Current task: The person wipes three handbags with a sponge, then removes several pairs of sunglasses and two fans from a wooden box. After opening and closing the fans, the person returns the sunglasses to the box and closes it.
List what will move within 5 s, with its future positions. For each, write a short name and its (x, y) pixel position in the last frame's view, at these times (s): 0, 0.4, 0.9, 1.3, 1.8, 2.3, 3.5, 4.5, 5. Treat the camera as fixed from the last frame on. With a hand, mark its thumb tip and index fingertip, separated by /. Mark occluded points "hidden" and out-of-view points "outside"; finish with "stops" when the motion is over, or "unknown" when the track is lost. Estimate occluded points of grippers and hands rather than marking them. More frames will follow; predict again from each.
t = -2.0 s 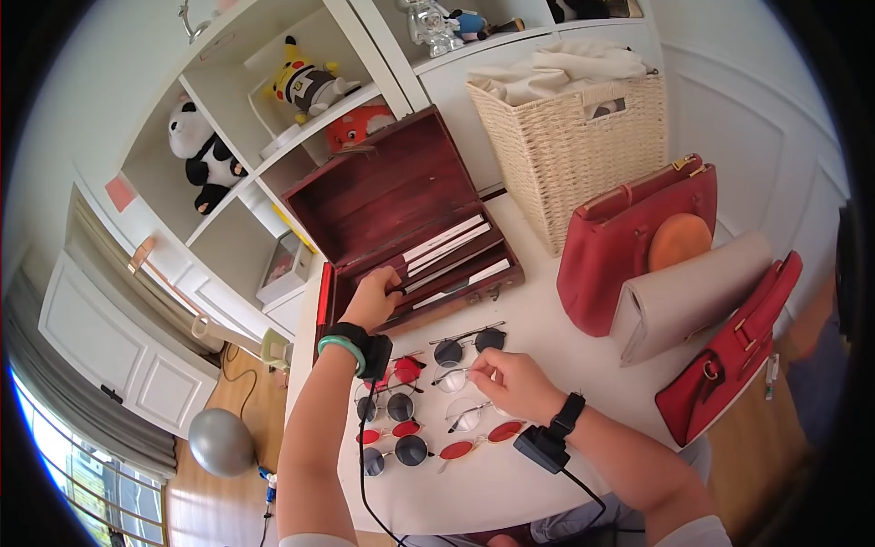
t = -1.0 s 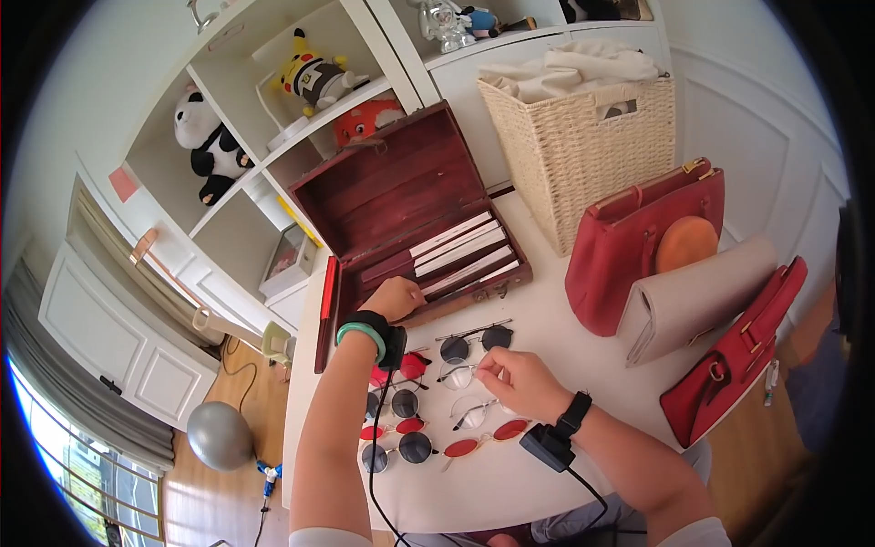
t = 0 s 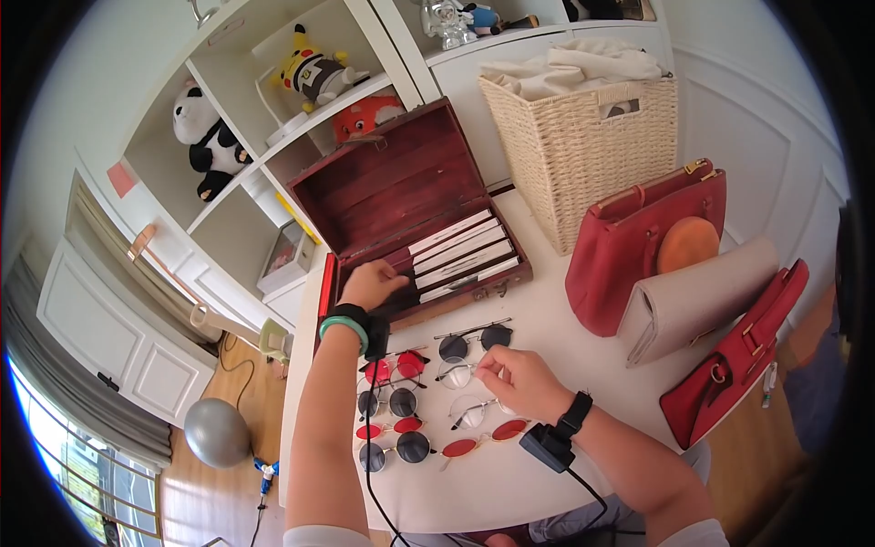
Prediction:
red folding fan: (327, 291) (327, 291) (324, 294) (322, 298) (288, 289) (425, 253) (444, 251) (457, 248) (457, 246)
red folding fan: (334, 293) (334, 293) (331, 295) (330, 299) (299, 290) (436, 266) (468, 273) stops
left hand: (402, 285)/(387, 278) (329, 308)/(315, 321) (339, 325)/(307, 314) (334, 344)/(312, 332) (284, 347)/(273, 336) (380, 311)/(373, 285) (415, 284)/(409, 285) (454, 288)/(449, 270) (459, 261)/(453, 238)

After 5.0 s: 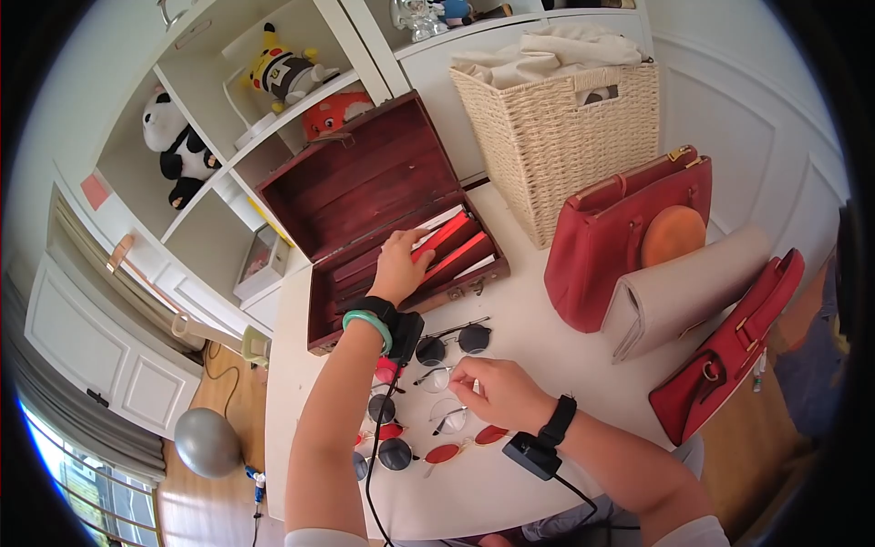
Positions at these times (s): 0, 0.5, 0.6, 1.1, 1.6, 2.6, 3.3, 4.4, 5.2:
red folding fan: (429, 245) (440, 260) (440, 260) (392, 287) stops
clear glasses with thin metal frame: (442, 379) (442, 379) (442, 379) (442, 379) (442, 379) (359, 322) (350, 270) (341, 277) (341, 277)
dark round sunglasses with top bar: (453, 345) (453, 345) (453, 345) (453, 345) (453, 345) (453, 345) (453, 345) (450, 348) (342, 283)
left hand: (432, 260)/(425, 236) (429, 271)/(438, 251) (429, 271)/(436, 250) (365, 306)/(367, 288) (297, 373)/(304, 361) (314, 375)/(319, 366) (322, 376)/(327, 368) stops
right hand: (456, 388)/(462, 382) (454, 391)/(458, 383) (454, 390)/(458, 382) (476, 351)/(481, 350) (494, 356)/(497, 353) (401, 310)/(407, 309) (372, 258)/(374, 256) (447, 349)/(450, 334) (347, 292)/(349, 273)

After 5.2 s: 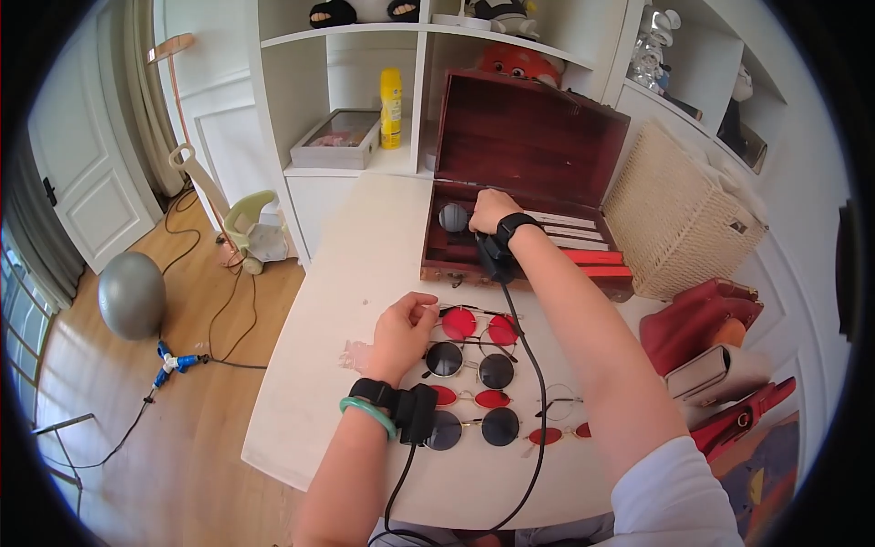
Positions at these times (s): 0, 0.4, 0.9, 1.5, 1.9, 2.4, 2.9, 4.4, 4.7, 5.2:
clear round glasses with silver frame: (569, 406) (569, 406) (576, 401) (560, 270) (471, 228) (469, 238) stops
red oval sunglasses with gold frame: (566, 433) (566, 433) (566, 433) (566, 433) (566, 433) (566, 433) (563, 432) (474, 261) stops
round red sunglasses: (480, 325) (480, 325) (480, 325) (480, 325) (480, 325) (480, 325) (480, 325) (480, 325) (481, 326) (549, 295)
right hand: (476, 231)/(480, 214) (486, 225)/(493, 213) (585, 402)/(586, 385) (566, 284)/(572, 278) (479, 231)/(478, 223) (537, 320)/(537, 306) (570, 431)/(576, 422) (536, 321)/(538, 309) (528, 321)/(530, 318) (585, 264)/(586, 264)

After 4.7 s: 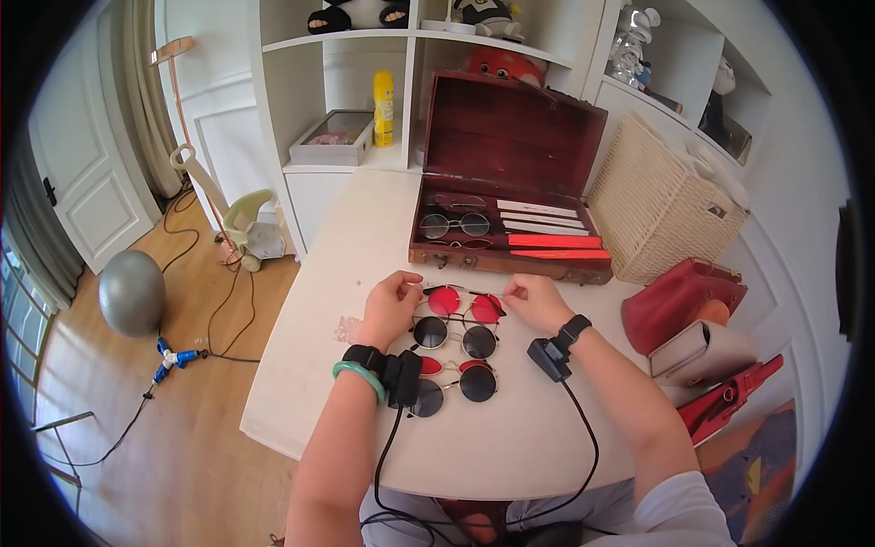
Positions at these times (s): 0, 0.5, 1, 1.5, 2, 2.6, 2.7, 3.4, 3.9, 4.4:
round red sunglasses: (465, 304) (525, 271) (528, 202) (558, 206) (484, 213) (459, 241) stops
black flip-up round sunglasses: (455, 336) (455, 336) (455, 336) (455, 336) (455, 336) (455, 336) (455, 336) (448, 339) (467, 333) (502, 204)
right hand: (509, 300)/(511, 297) (559, 243)/(559, 243) (560, 192)/(556, 191) (595, 208)/(591, 205) (514, 204)/(516, 204) (513, 251)/(517, 243) (513, 285)/(516, 278) (459, 349)/(466, 313) (475, 334)/(479, 324) (526, 211)/(528, 205)

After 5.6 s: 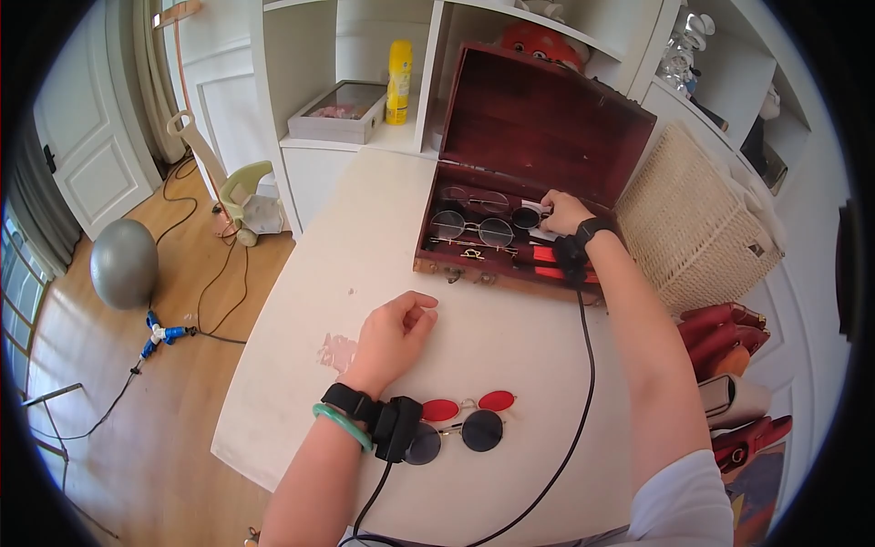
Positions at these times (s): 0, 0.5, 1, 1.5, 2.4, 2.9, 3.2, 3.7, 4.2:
narrow red oval sunglasses: (468, 405) (468, 405) (469, 405) (570, 236) hidden hidden hidden hidden hidden
large black round sunglasses with gold frame: (453, 436) (453, 436) (463, 423) (563, 248) (545, 232) stops
right hand: (544, 227)/(543, 204) (499, 371)/(496, 339) (480, 418)/(481, 402) (571, 258)/(574, 241) (626, 245)/(637, 245) (596, 257)/(619, 240) (620, 133)/(633, 132) (586, 82)/(586, 94) (607, 126)/(604, 137)

